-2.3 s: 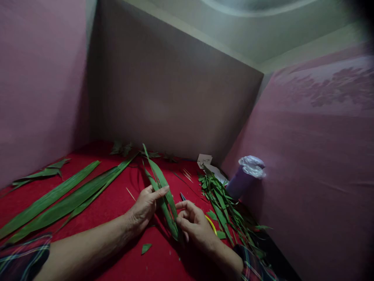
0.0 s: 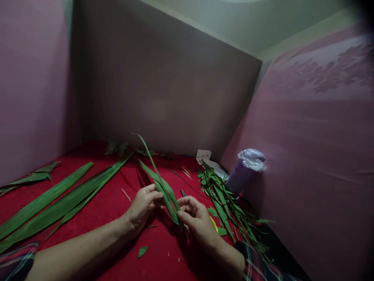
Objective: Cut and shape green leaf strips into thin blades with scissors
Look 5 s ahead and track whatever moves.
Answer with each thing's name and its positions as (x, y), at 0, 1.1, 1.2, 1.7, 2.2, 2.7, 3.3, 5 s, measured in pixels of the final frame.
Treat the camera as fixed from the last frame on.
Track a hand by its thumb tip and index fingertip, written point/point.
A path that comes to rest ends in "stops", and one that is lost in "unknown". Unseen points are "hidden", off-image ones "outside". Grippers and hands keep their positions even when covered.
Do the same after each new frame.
split green leaf with thin stem: (166, 194) (165, 195) (166, 195) (171, 201) (170, 200) (169, 201) (170, 202) (165, 191)
left hand: (168, 192)/(167, 191) (169, 195)/(168, 193) (172, 198)/(171, 197) (172, 206)/(177, 201) (176, 201)/(175, 198) (177, 202)/(171, 204) (178, 204)/(168, 204) (67, 93)/(65, 96)
right hand: (177, 210)/(178, 204) (175, 212)/(176, 210) (176, 209)/(175, 210) (178, 206)/(181, 211) (179, 207)/(182, 212) (179, 208)/(180, 214) (180, 208)/(184, 214) (185, 206)/(189, 211)

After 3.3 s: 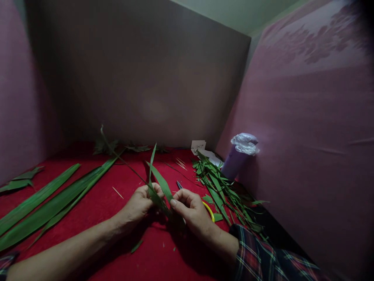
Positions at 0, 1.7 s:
split green leaf with thin stem: (161, 196) (154, 185)
left hand: (169, 198)/(159, 198) (29, 89)/(27, 93)

